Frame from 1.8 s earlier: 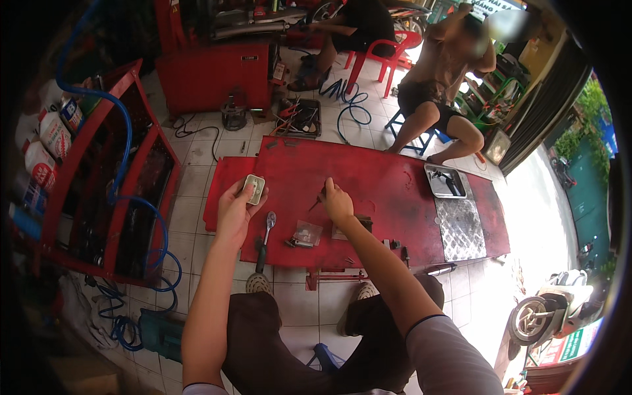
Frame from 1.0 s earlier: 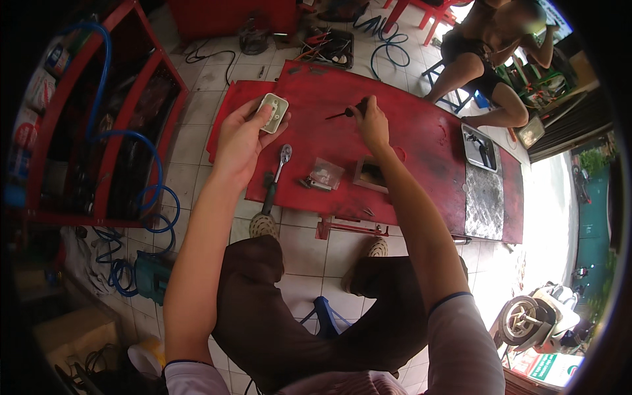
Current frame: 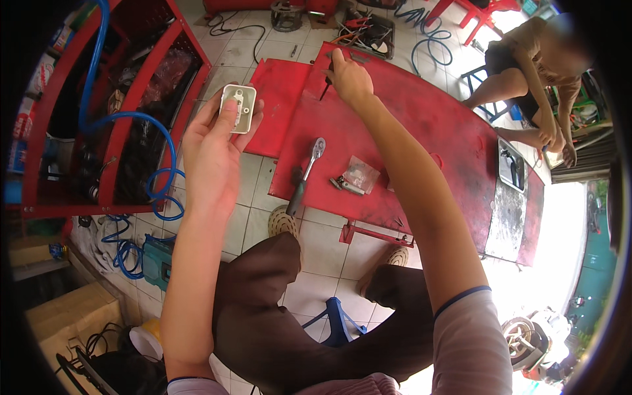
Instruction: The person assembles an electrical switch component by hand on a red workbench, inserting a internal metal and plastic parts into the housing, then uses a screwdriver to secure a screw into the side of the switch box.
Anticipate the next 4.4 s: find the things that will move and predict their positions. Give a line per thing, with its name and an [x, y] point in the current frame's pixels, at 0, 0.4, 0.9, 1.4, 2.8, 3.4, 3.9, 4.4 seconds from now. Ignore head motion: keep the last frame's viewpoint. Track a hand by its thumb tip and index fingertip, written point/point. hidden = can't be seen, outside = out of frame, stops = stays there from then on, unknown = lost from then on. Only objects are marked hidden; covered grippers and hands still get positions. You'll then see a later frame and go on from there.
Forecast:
white plastic switch housing: [238, 109] [268, 124] [344, 122] [368, 125] [355, 96] [368, 95] [376, 87] [301, 90]
dark-handled screwdriver: [330, 77] [390, 120] [420, 145] [443, 152] [425, 95] [431, 98] [437, 97] [401, 96]
left hand: [232, 100]/[241, 88] [263, 111]/[272, 102] [348, 113]/[349, 104] [372, 115]/[370, 108] [360, 84]/[355, 78] [373, 82]/[366, 77] [382, 73]/[373, 69] [300, 77]/[305, 72]
right hand: [323, 71]/[337, 61] [388, 109]/[403, 102] [420, 137]/[432, 131] [445, 146]/[455, 140] [424, 87]/[434, 79] [430, 91]/[439, 83] [436, 90]/[446, 84] [394, 84]/[403, 75]

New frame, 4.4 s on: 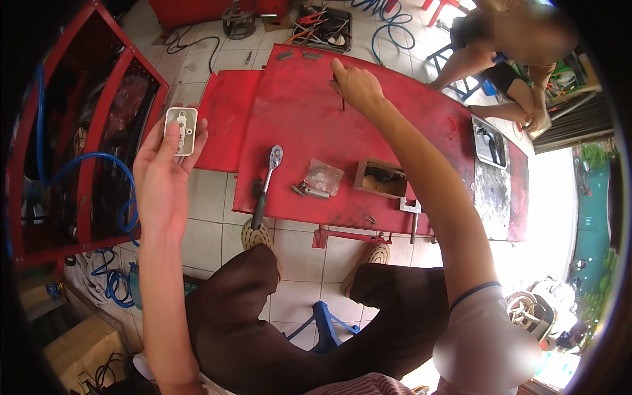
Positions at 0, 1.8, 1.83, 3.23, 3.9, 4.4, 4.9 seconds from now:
white plastic switch housing: [181, 131] [199, 108] [203, 106] [196, 114] [201, 102] [218, 80] [294, 35]
dark-handled screwdriver: [342, 94] [287, 46] [287, 45] [274, 49] [267, 41] [291, 41] [452, 79]
left hand: [171, 120]/[186, 107] [195, 97]/[192, 94] [198, 96]/[196, 90] [191, 108]/[191, 97] [198, 92]/[195, 89] [213, 66]/[209, 65] outside/[292, 4]
right hand: [331, 82]/[341, 70] [282, 42]/[289, 30] [284, 39]/[291, 28] [270, 38]/[279, 26] [262, 31]/[267, 18] [279, 29]/[286, 19] [447, 77]/[463, 67]

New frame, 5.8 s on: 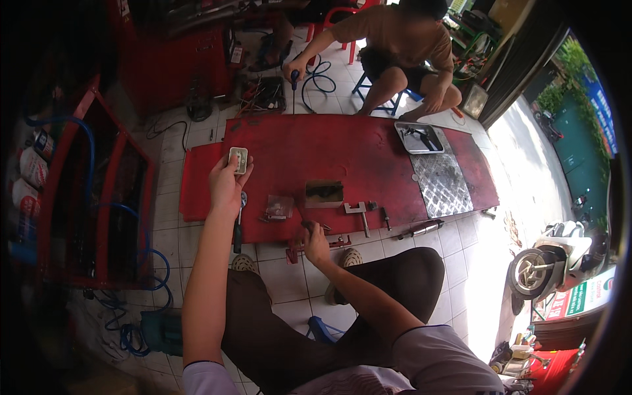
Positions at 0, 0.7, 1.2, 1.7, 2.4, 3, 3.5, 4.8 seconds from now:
white plastic switch housing: [238, 160] [262, 168] [261, 179] [296, 199] [283, 194] [309, 179] [279, 194] [291, 184]
dark-handled screwdriver: [306, 233] [315, 260] [379, 175] [343, 227] [328, 214] [308, 243] [342, 195] [356, 207]
left hand: [233, 154]/[239, 150] [261, 154]/[268, 150] [255, 173]/[261, 168] [295, 193]/[299, 190] [279, 182]/[289, 181] [308, 174]/[312, 170] [284, 187]/[285, 182] [299, 182]/[296, 173]
right hand: [305, 230]/[311, 221] [306, 258]/[320, 241] [371, 167]/[391, 122] [341, 228]/[343, 226] [323, 215]/[327, 213] [311, 250]/[300, 244] [340, 203]/[350, 183] [365, 220]/[378, 205]

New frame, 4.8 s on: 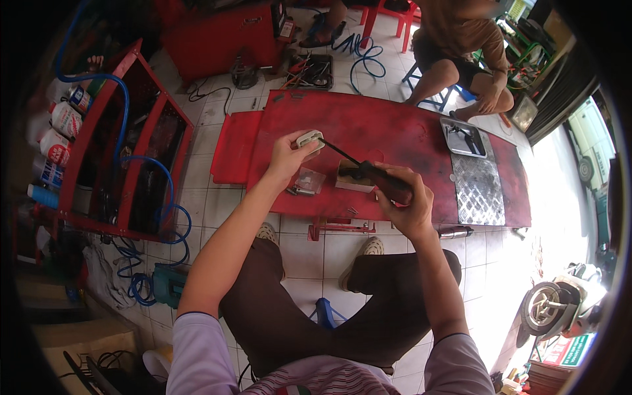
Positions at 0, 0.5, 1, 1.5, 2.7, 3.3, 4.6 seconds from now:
white plastic switch housing: [309, 142] [303, 135] [331, 117] [319, 124] [337, 128] [332, 132] [268, 153]
dark-handled screwdriver: [369, 171] [366, 171] [412, 159] [402, 161] [429, 168] [418, 175] hidden
left hand: [317, 140]/[317, 132] [310, 137]/[309, 124] [336, 120]/[333, 106] [330, 121]/[325, 112] [345, 129]/[342, 117] [341, 131]/[338, 118] [277, 144]/[274, 131]
right hand: [378, 188]/[394, 172] [382, 180]/[387, 177] [417, 165]/[421, 157] [411, 179]/[417, 157] [437, 185]/[441, 170] [427, 190]/[433, 173] unknown

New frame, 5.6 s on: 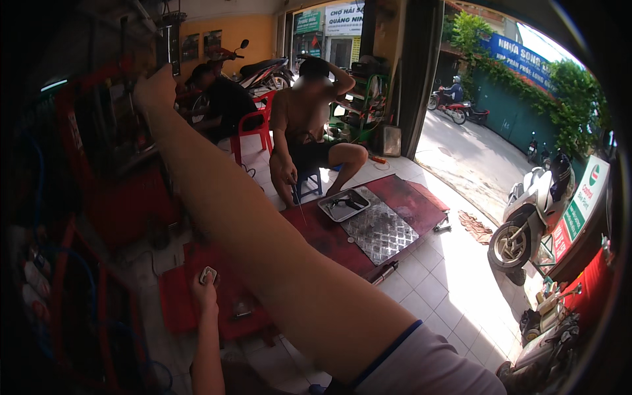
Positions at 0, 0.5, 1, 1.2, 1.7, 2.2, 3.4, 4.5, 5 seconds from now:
white plastic switch housing: [208, 276] hidden hidden hidden hidden hidden hidden [174, 290] [209, 266]
dark-handled screwdriver: hidden hidden hidden hidden [85, 114] [88, 111] [106, 111] [212, 265] [237, 275]
left hand: [209, 270]/[207, 267] [207, 281]/[205, 279] [201, 279]/[202, 278] [199, 282]/[200, 280] [193, 272]/[195, 272] [189, 268]/[189, 262] [189, 266]/[190, 259] [166, 284]/[172, 281] [200, 262]/[206, 260]

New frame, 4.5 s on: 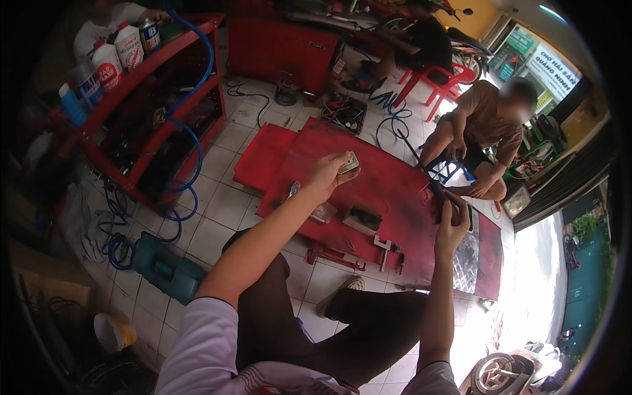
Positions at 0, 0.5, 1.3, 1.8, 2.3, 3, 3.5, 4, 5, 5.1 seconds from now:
white plastic switch housing: [348, 163] [389, 173] [384, 175] [382, 177] [380, 176] [379, 175] [379, 172] [389, 175] [399, 172] [400, 175]
dark-handled screwdriver: [436, 188] [425, 211] [417, 216] [413, 214] [412, 214] [406, 213] [399, 219] [405, 222] [415, 219] [413, 223]
left hand: [346, 151]/[352, 153] [386, 162]/[391, 166] [381, 162]/[387, 169] [379, 164]/[384, 170] [378, 163]/[382, 170] [378, 167]/[380, 167] [378, 164]/[377, 163] [388, 166]/[389, 165] [399, 165]/[402, 163] [399, 167]/[402, 166]
right hand: [445, 199]/[446, 193] [430, 225]/[436, 216] [421, 228]/[426, 219] [417, 228]/[423, 218] [416, 228]/[422, 218] [415, 221]/[414, 217] [403, 228]/[403, 225] [412, 226]/[405, 230] [422, 224]/[415, 230] [420, 226]/[413, 232]

